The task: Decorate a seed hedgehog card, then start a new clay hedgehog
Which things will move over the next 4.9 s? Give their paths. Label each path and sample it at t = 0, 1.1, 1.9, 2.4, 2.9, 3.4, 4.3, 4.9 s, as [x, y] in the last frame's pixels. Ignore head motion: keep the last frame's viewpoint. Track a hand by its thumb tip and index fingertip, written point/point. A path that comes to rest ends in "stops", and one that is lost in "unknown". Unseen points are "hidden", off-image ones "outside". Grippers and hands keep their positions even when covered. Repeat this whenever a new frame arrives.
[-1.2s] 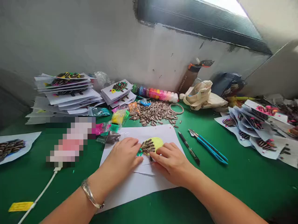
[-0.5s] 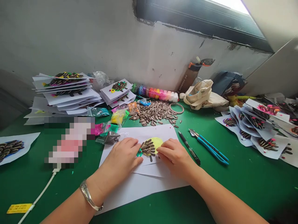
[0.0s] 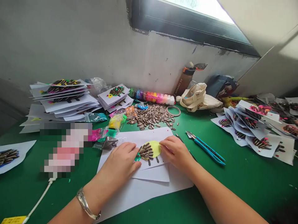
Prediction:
striped sunflower seed: hidden [150, 123] [153, 143] [148, 143] stops
right hand: [162, 146]/[158, 148] [150, 127]/[150, 130] [157, 142]/[151, 143] [153, 142]/[150, 143] [151, 141]/[149, 144] [156, 140]/[151, 140] [154, 124]/[153, 127] [159, 129]/[156, 132]

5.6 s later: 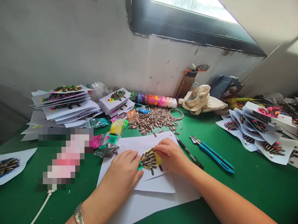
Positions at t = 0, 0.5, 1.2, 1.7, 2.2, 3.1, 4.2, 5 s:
right hand: [158, 149]/[154, 153] [158, 147]/[154, 150] [158, 151]/[156, 155] [159, 152]/[158, 156] [160, 149]/[159, 153] [163, 149]/[159, 152] [160, 152]/[156, 153] [161, 153]/[160, 159]

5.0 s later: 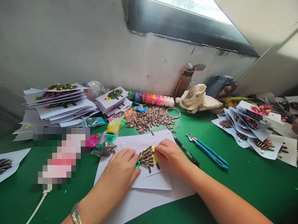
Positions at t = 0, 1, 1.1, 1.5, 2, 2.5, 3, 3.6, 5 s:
striped sunflower seed: hidden [161, 124] [161, 125] [169, 142] [156, 155] [154, 155] stops
right hand: [158, 151]/[157, 157] [168, 128]/[165, 130] [167, 128]/[164, 130] [164, 140]/[163, 142] [161, 157]/[160, 160] [161, 156]/[156, 159] [158, 154]/[154, 158] [160, 154]/[158, 159] [161, 144]/[157, 146]

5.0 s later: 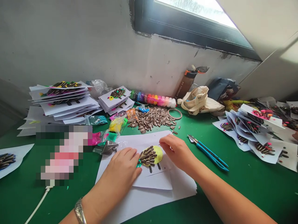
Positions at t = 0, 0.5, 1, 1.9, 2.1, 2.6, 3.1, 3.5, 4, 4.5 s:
striped sunflower seed: hidden hidden hidden hidden hidden [170, 130] [161, 159] [158, 161] stops
right hand: [162, 144]/[159, 146] [162, 158]/[156, 160] [160, 158]/[155, 162] [162, 156]/[159, 161] [173, 140]/[169, 143] [173, 129]/[173, 133] [166, 161]/[162, 164] [163, 162]/[158, 164] [162, 162]/[156, 165] [164, 160]/[161, 165]

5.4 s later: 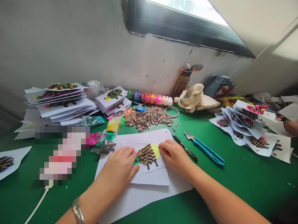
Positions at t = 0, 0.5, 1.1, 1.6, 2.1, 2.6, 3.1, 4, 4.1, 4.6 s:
left hand: [135, 164]/[138, 158] [137, 162]/[138, 158] [138, 173]/[143, 165] [138, 174]/[142, 166] [137, 174]/[142, 164] [135, 163]/[139, 156] [136, 162]/[140, 156] [53, 158]/[70, 145] [49, 165]/[66, 152] [123, 172]/[123, 153]

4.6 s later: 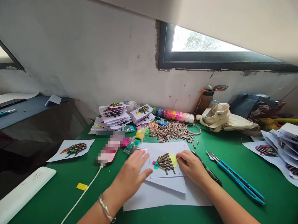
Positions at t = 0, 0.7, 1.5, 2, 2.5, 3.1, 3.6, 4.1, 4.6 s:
left hand: [147, 167]/[149, 154] [143, 166]/[148, 157] [145, 173]/[149, 174] [146, 174]/[147, 178] [148, 174]/[148, 179] [161, 178]/[154, 185] [154, 171]/[149, 180] stops
right hand: [179, 158]/[175, 159] [177, 152]/[175, 153] stops

